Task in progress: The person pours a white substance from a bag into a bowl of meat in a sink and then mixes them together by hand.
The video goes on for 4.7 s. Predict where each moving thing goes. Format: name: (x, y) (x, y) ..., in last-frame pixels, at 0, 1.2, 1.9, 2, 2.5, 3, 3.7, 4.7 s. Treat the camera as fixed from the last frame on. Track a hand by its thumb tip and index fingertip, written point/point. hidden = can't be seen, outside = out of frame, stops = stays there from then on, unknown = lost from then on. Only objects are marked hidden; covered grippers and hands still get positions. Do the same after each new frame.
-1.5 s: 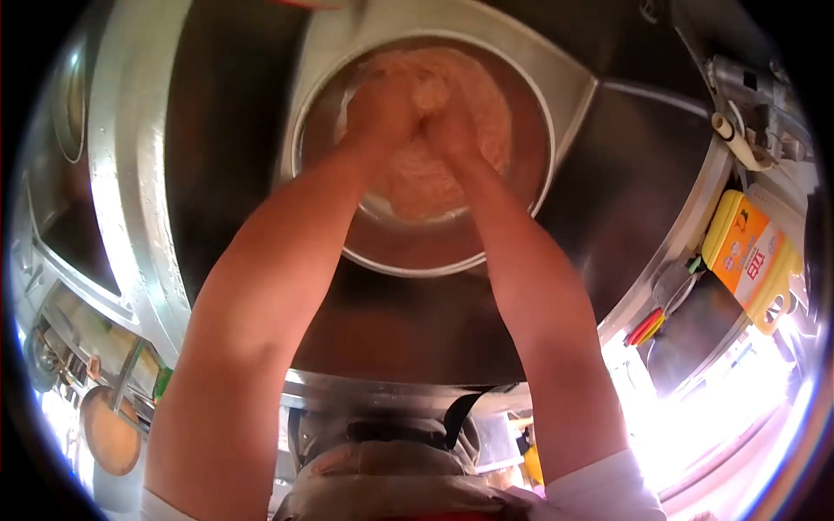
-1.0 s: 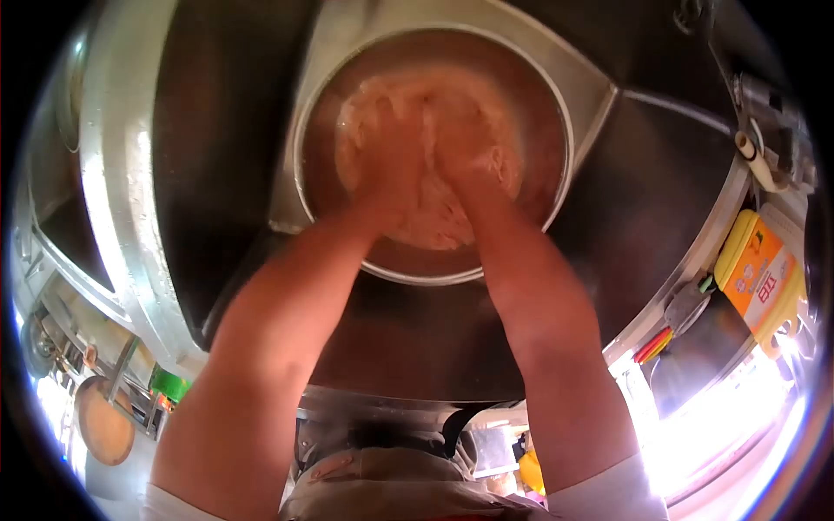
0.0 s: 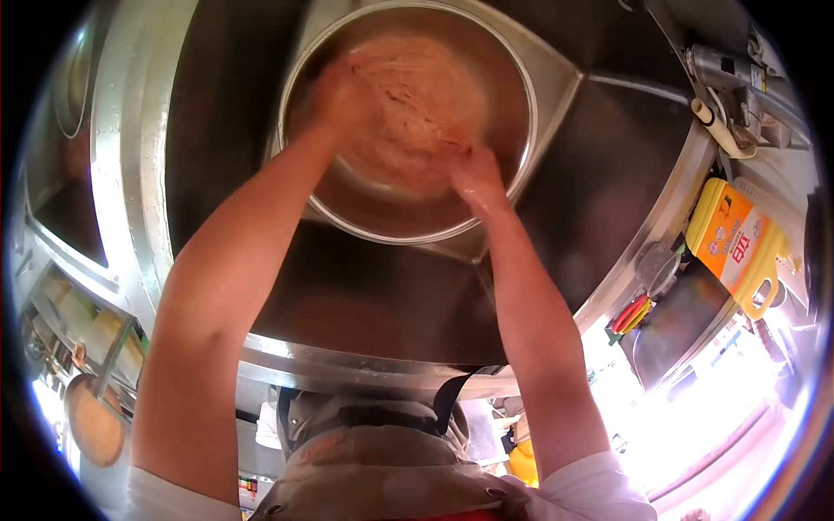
raw meat strips: (410, 115) (405, 100) (400, 131) (397, 135) (401, 129) (402, 120) (398, 140) (409, 119)
left hand: (374, 76)/(375, 61) (391, 147)/(392, 117) (409, 76)/(405, 58) (416, 101)/(412, 88) (393, 113)/(396, 108) (396, 160)/(389, 128) (416, 92)/(419, 85) (387, 133)/(395, 104)
right hand: (433, 136)/(446, 113) (420, 160)/(422, 141) (434, 57)/(437, 51) (416, 53)/(410, 58) (407, 122)/(416, 94) (400, 166)/(411, 148) (424, 74)/(419, 86) (414, 128)/(429, 94)

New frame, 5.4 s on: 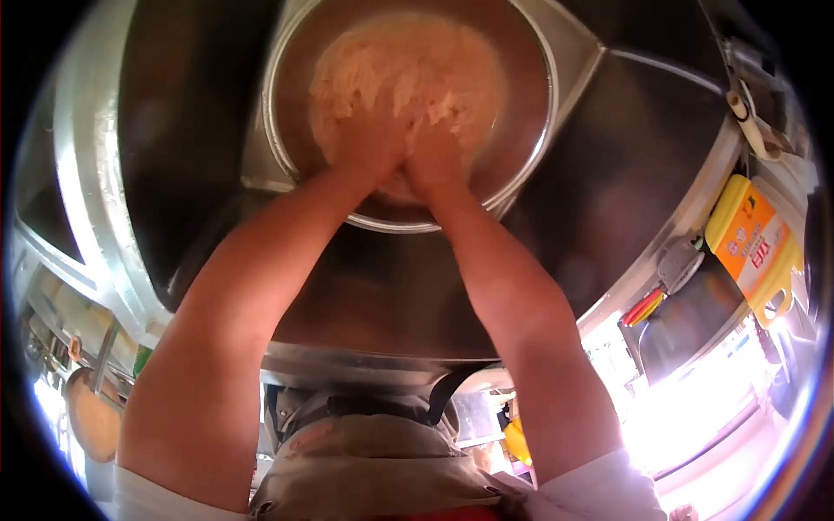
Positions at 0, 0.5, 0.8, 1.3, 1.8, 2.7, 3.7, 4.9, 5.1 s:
raw meat strips: (405, 96) (400, 87) (392, 106) (414, 73) (400, 86) (395, 94) (414, 83) (378, 79) (381, 96)
left hand: (406, 121)/(405, 89) (389, 36)/(381, 11) (416, 120)/(423, 98) (414, 39)/(413, 30) (413, 103)/(417, 83) (408, 155)/(404, 90) (429, 66)/(437, 52) (381, 83)/(381, 58) (359, 111)/(360, 81)
right hand: (409, 136)/(426, 109) (447, 38)/(447, 32) (419, 83)/(413, 84) (438, 59)/(451, 41) (415, 127)/(425, 110) (401, 143)/(406, 123) (404, 108)/(403, 105) (405, 109)/(405, 91) (397, 136)/(408, 117)

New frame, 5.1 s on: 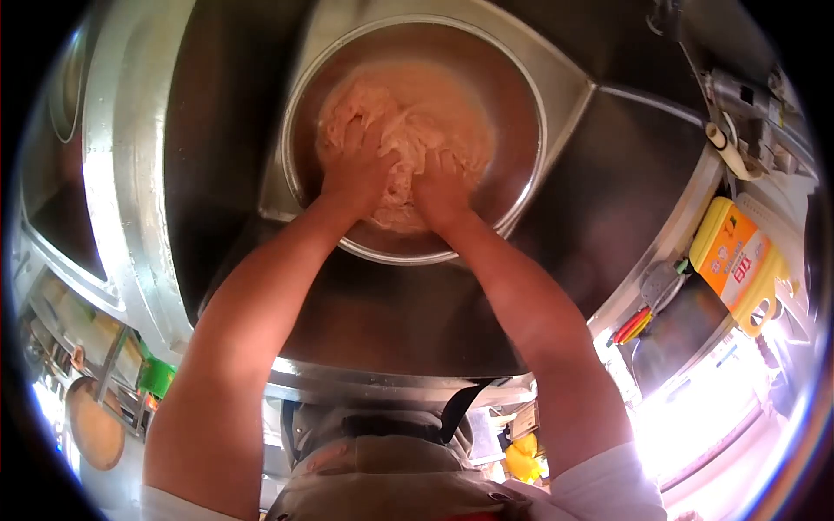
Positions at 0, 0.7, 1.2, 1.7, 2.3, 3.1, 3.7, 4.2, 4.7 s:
raw meat strips: (404, 143) (423, 147) (423, 132) (420, 138) (421, 145) (442, 114) (419, 130) (435, 124) (420, 129)
left hand: (386, 157)/(387, 129) (442, 131)/(447, 97) (427, 140)/(414, 114) (403, 144)/(388, 112) (410, 134)/(391, 97) (428, 85)/(434, 85) (441, 182)/(435, 127) (432, 98)/(432, 87) (417, 126)/(418, 114)
right hand: (417, 180)/(426, 162) (445, 88)/(438, 87) (426, 142)/(443, 122) (430, 170)/(442, 140) (446, 112)/(461, 105) (455, 145)/(464, 135) (426, 160)/(425, 154) (442, 140)/(451, 125) (419, 165)/(429, 152)

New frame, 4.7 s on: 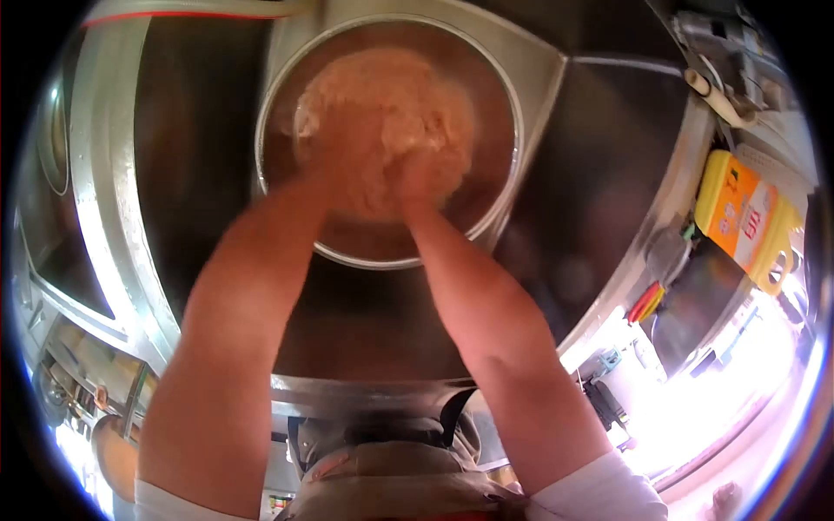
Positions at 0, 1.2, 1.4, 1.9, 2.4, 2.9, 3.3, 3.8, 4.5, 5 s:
left hand: (379, 128)/(379, 116) (367, 115)/(365, 100) (371, 171)/(372, 147) (366, 99)/(373, 81) (391, 154)/(385, 123) (378, 103)/(381, 96) (381, 169)/(377, 146) (338, 101)/(340, 83) (375, 129)/(354, 113) (379, 179)/(368, 149)
right hand: (391, 166)/(400, 152) (387, 105)/(401, 81) (407, 174)/(410, 144) (376, 140)/(375, 139) (402, 123)/(393, 125) (408, 120)/(409, 110) (401, 195)/(402, 189) (426, 133)/(429, 127) (394, 179)/(395, 164) (393, 154)/(390, 118)

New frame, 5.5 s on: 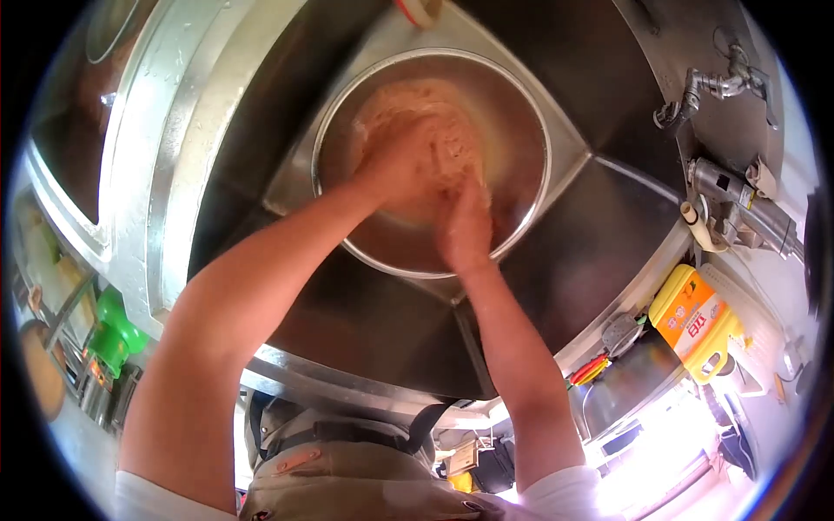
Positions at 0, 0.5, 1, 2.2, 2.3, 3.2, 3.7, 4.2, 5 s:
raw meat strips: (420, 146) (430, 145) (433, 153) (442, 165) (446, 164) (436, 156) (446, 159) (447, 168) (437, 164)
left hand: (444, 156)/(441, 117) (473, 149)/(479, 131) (449, 126)/(433, 125) (461, 137)/(459, 135) (461, 185)/(456, 160) (413, 175)/(415, 152) (430, 110)/(429, 84) (445, 223)/(457, 181) (415, 185)/(418, 173)
right hand: (444, 191)/(461, 167) (452, 173)/(441, 172) (449, 139)/(460, 129) (464, 124)/(456, 121) (458, 164)/(451, 159) (431, 203)/(438, 186) (484, 167)/(482, 164) (448, 216)/(457, 190) (419, 211)/(423, 196)

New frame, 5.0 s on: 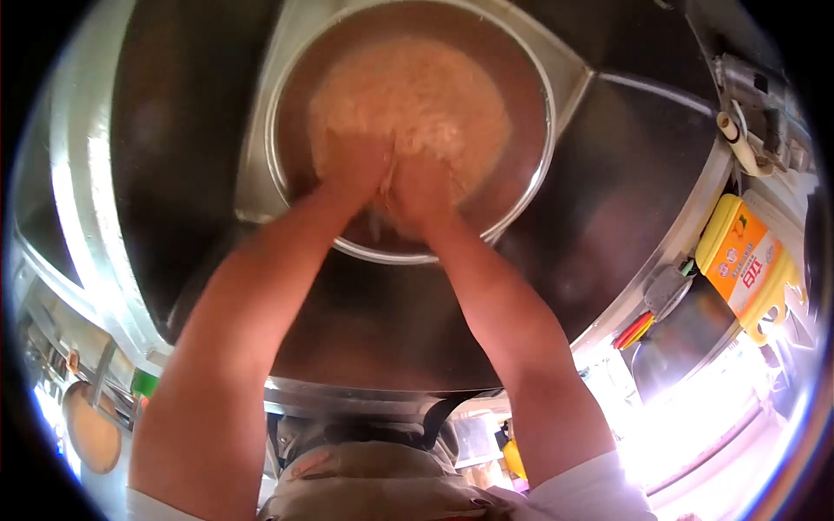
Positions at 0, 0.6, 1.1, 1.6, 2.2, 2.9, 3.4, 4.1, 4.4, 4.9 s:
left hand: (385, 150)/(388, 136) (422, 62)/(411, 68) (396, 140)/(392, 114) (399, 158)/(403, 126) (374, 81)/(380, 65) (416, 97)/(409, 80) (401, 168)/(405, 128) (452, 76)/(442, 55) (427, 181)/(418, 132) (407, 110)/(420, 79)
right hand: (399, 178)/(401, 160) (447, 54)/(437, 60) (414, 152)/(421, 120) (414, 176)/(418, 147) (468, 116)/(464, 110) (423, 134)/(432, 119) (409, 185)/(418, 172) (450, 61)/(447, 61) (426, 169)/(424, 142) (440, 128)/(454, 98)

